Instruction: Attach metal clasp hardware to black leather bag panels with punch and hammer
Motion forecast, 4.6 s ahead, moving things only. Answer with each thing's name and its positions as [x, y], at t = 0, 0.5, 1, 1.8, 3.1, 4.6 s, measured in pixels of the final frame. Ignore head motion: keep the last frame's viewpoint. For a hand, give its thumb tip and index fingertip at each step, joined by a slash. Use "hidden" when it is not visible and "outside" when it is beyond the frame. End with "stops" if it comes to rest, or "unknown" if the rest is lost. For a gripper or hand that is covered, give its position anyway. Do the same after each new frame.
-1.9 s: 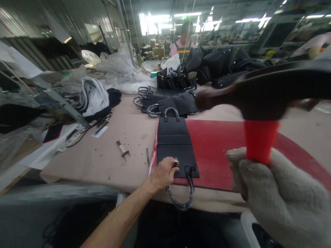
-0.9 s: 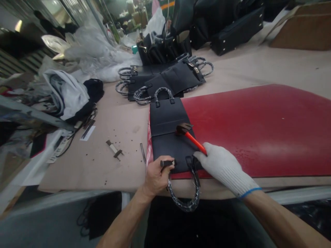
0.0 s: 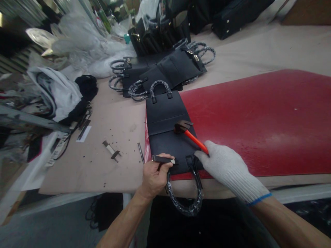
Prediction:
claw hammer with orange and black handle: [202, 146] [201, 147] [201, 147] [215, 145] [233, 154] [197, 142]
flat dark steel punch: [163, 159] [165, 159] [167, 158] [174, 159] [177, 158] [128, 144]
left hand: [169, 161]/[171, 159] [170, 161]/[173, 159] [172, 160]/[175, 158] [176, 161]/[179, 158] [178, 161]/[180, 160] [143, 147]/[140, 153]
right hand: [198, 151]/[206, 155] [199, 151]/[206, 155] [198, 152]/[205, 155] [213, 149]/[222, 162] [231, 169]/[239, 176] [192, 149]/[198, 151]

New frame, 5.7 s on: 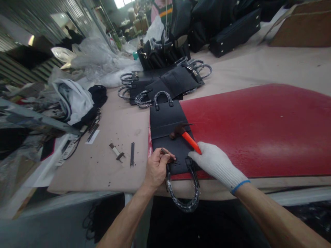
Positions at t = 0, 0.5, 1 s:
left hand: [169, 153]/[169, 155] [169, 156]/[172, 157] [172, 158]/[177, 160]

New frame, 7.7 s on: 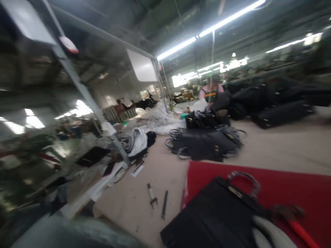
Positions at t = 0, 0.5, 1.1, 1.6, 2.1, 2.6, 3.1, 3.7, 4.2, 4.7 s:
black leather bag panel with handles: [212, 219] outside [172, 247] [208, 209] [219, 208] [219, 207] stops
two-pronged metal punch: [152, 196] [152, 196] [152, 196] [152, 196] [152, 196] [152, 196] [148, 195] [150, 202] [183, 218] [182, 218]
right hand: [251, 223]/[245, 213] [256, 232]/[249, 214] outside outside outside outside outside outside outside outside

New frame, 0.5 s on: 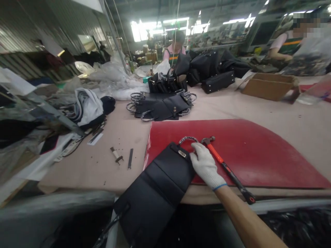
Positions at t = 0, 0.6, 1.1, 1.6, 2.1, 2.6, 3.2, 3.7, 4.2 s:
black leather bag panel with handles: [156, 192] [141, 178] [168, 150] [175, 147] stops
two-pronged metal punch: [116, 156] [116, 156] [116, 156] [116, 156] [116, 156] [116, 154] [118, 156] [149, 158] [148, 159]
right hand: [194, 153]/[192, 145] [197, 166]/[197, 168] [187, 187]/[187, 197] [178, 190]/[177, 195] [186, 184]/[183, 188] [203, 184]/[204, 186] [200, 187]/[199, 186] [188, 186]/[185, 189] [188, 186]/[183, 191]

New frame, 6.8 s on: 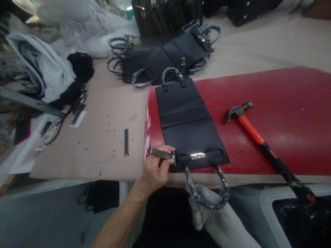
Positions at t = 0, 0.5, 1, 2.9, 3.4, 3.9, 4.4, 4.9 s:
claw hammer with orange and black handle: [262, 143] [262, 143] [259, 141] hidden [306, 152] stops
black leather bag panel with handles: [188, 123] [188, 124] [188, 124] hidden [192, 124] [181, 128] [182, 129] [180, 126]
two-pronged metal punch: [161, 154] [165, 156] [171, 155] hidden [167, 151] [157, 145] [184, 142] [182, 143]
left hand: [170, 158]/[172, 154] [173, 160]/[175, 158] [175, 161]/[178, 157] unknown
right hand: [200, 188]/[192, 197] [243, 201]/[235, 207] [262, 148]/[262, 142] unknown

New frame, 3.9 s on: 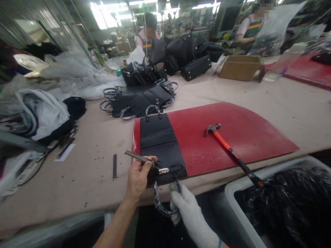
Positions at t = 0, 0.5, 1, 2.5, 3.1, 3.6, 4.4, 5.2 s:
claw hammer with orange and black handle: [229, 149] [229, 149] [229, 149] [229, 149] [226, 148] [240, 141] outside [202, 147]
two-pronged metal punch: [141, 158] [161, 154] [160, 155] [167, 159] [171, 162] [174, 160] [177, 159] [176, 161]
left hand: [152, 159]/[152, 159] [171, 160]/[170, 158] [169, 160]/[169, 158] [172, 164]/[174, 163] [175, 167]/[177, 164] [176, 168]/[179, 165] stops
right hand: [172, 189]/[172, 193] [176, 188]/[177, 187] [174, 186]/[175, 187] [217, 177]/[213, 176] [228, 152]/[229, 150] [235, 146]/[226, 148] [255, 157]/[244, 153] [193, 152]/[194, 144]

